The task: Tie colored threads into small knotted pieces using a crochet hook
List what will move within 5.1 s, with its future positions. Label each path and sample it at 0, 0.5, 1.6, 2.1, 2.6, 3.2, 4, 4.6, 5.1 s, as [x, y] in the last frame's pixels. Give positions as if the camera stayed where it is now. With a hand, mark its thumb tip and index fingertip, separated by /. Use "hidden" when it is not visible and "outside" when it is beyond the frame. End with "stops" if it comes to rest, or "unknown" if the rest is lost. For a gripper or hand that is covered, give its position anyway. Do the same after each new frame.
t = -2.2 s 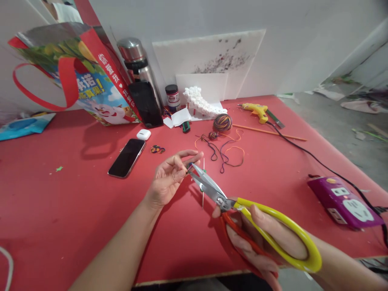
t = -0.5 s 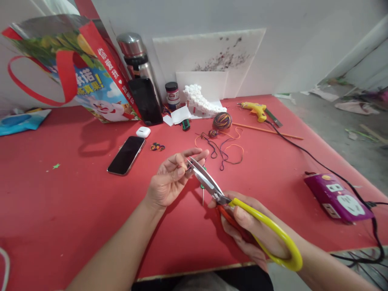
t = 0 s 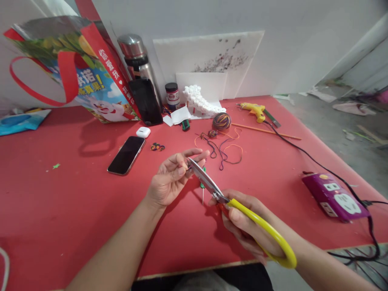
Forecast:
scissors with yellow and red handles: [228, 202] [227, 202] [272, 173] stops
small multicolored knotted piece with loop: [189, 167] [187, 166] [186, 156] [187, 160] [185, 154] [191, 155] [196, 166] [199, 169] [199, 164]
left hand: [192, 169]/[186, 170] [190, 169]/[186, 171] [174, 150]/[172, 154] [181, 153]/[177, 162] [169, 149]/[174, 149] [173, 147]/[187, 146] [199, 165]/[198, 163] [204, 174]/[196, 171] [202, 170]/[196, 169]
right hand: [225, 206]/[212, 207] [225, 205]/[210, 208] [268, 175]/[273, 172] [193, 179]/[198, 164] [224, 145]/[217, 141] [189, 163]/[190, 158] [198, 160]/[195, 153] [203, 154]/[208, 154] [207, 149]/[210, 147]

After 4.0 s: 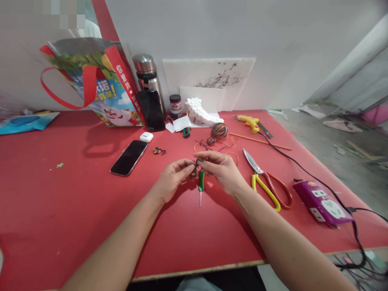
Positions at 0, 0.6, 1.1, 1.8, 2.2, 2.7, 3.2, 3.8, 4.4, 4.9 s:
left hand: [198, 166]/[197, 166] [203, 176]/[195, 174] [201, 172]/[195, 172] [195, 163]/[191, 165] [195, 163]/[191, 168] [197, 166]/[191, 166] [193, 163]/[190, 166] [193, 163]/[191, 164] [195, 166]/[190, 164] [199, 173]/[192, 159]
right hand: [197, 162]/[195, 156] [202, 157]/[207, 158] [206, 153]/[209, 152] [196, 163]/[201, 166] [197, 164]/[200, 167] [192, 169]/[198, 169] [191, 171]/[197, 171] [196, 167]/[202, 168] [196, 165]/[200, 165] [193, 169]/[201, 167]

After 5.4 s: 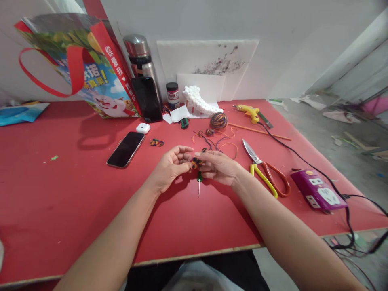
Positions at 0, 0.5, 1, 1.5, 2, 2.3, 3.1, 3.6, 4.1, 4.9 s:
small multicolored knotted piece with loop: [195, 162] [195, 161] [191, 158] [193, 158] [190, 158] [189, 154] [181, 153] [157, 132] stops
left hand: [195, 166]/[192, 152] [195, 164]/[190, 151] [192, 154]/[188, 156] [195, 159]/[191, 160] [191, 154]/[187, 157] [191, 159]/[185, 152] [176, 148]/[174, 149] [181, 163]/[183, 160] stops
right hand: [194, 156]/[205, 161] [194, 156]/[196, 158] [192, 161]/[197, 157] [191, 165]/[192, 156] [194, 157]/[193, 151] [192, 156]/[193, 152] [188, 142]/[192, 145] [160, 121]/[163, 124] [176, 133]/[168, 130] [196, 145]/[190, 146]

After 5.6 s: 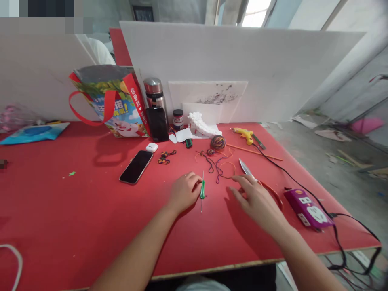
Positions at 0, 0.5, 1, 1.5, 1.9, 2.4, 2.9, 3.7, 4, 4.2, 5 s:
scissors with yellow and red handles: [255, 180] [255, 180] [255, 180] [255, 180] [255, 180] [255, 180] [255, 180] [255, 180] [257, 188] [264, 193] [219, 206]
small multicolored knotted piece with loop: [162, 161] [162, 161] [162, 161] [168, 164] [169, 168] [203, 190] [206, 191] [193, 181] [199, 179] [196, 177] [199, 178]
left hand: [199, 183]/[201, 184] [172, 170]/[170, 162] [169, 170]/[170, 161] [171, 166]/[172, 169] [170, 167]/[170, 168] [200, 180]/[197, 179] [195, 190]/[194, 194] [187, 169]/[184, 173] [190, 170]/[188, 173] [187, 171]/[184, 175] [189, 176]/[186, 178]
right hand: [231, 186]/[228, 181] [204, 186]/[200, 185] [208, 181]/[204, 183] [254, 194]/[250, 189] [259, 201]/[261, 192] [204, 190]/[201, 193] [209, 188]/[210, 198] [261, 198]/[263, 191] [262, 202]/[264, 192] [262, 206]/[262, 192] [213, 212]/[210, 220]

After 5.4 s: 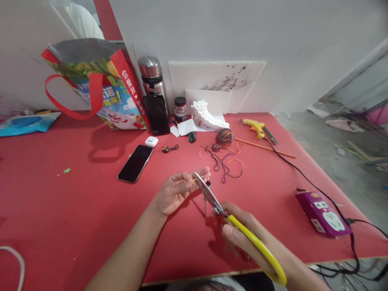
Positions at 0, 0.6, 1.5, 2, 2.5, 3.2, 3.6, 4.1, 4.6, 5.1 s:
scissors with yellow and red handles: [229, 218] [226, 218] [269, 192] [274, 185] [276, 184] [273, 183] [272, 179] [278, 187] stops
small multicolored knotted piece with loop: [207, 184] [206, 184] [174, 168] [165, 153] stops
long purple and orange thread: [224, 164] [224, 164] [224, 164] [224, 164] [224, 164] [224, 164] [224, 164] [224, 164] [225, 229] [216, 217]
left hand: [194, 184]/[191, 186] [195, 186]/[192, 186] [178, 169]/[174, 171] [172, 168]/[166, 172] [170, 169]/[168, 174] [220, 178]/[224, 185] [224, 190]/[230, 181] [195, 175]/[198, 169] [206, 216]/[220, 213] [196, 218]/[207, 212]
right hand: [221, 224]/[215, 226] [217, 225]/[214, 225] [266, 195]/[270, 190] [272, 189]/[276, 185] [273, 188]/[275, 183] [268, 187]/[268, 188] [263, 184]/[261, 180] [232, 185]/[232, 189] [249, 241]/[252, 247] [298, 221]/[293, 225]

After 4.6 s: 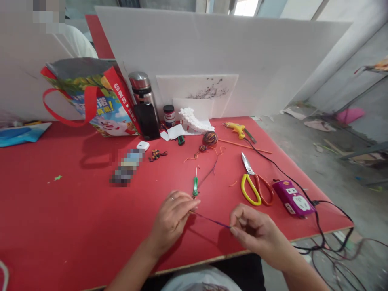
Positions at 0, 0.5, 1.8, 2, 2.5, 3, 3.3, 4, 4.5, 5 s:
long purple and orange thread: [210, 219] [201, 208] [169, 174] [171, 171] [184, 179] [188, 174] [188, 174] [189, 173] [187, 174] [209, 159]
small multicolored yarn ball: [202, 148] [202, 148] [202, 148] [202, 148] [202, 148] [202, 148] [202, 148] [202, 148] [188, 144] [179, 147]
left hand: [192, 207]/[203, 202] [183, 209]/[192, 203] [42, 210]/[35, 217] [48, 202]/[51, 212] [135, 153]/[140, 165] [167, 166]/[166, 179] [168, 165]/[167, 178] [168, 162]/[168, 175] [166, 161]/[167, 173] [161, 161]/[173, 170]
right hand: [227, 222]/[231, 230] [256, 196]/[257, 202] [250, 145]/[255, 146] [251, 136]/[254, 140] [248, 112]/[247, 116] [212, 146]/[207, 143] [195, 150]/[196, 145] [228, 141]/[221, 131] [187, 147]/[183, 143] [166, 184]/[164, 158]

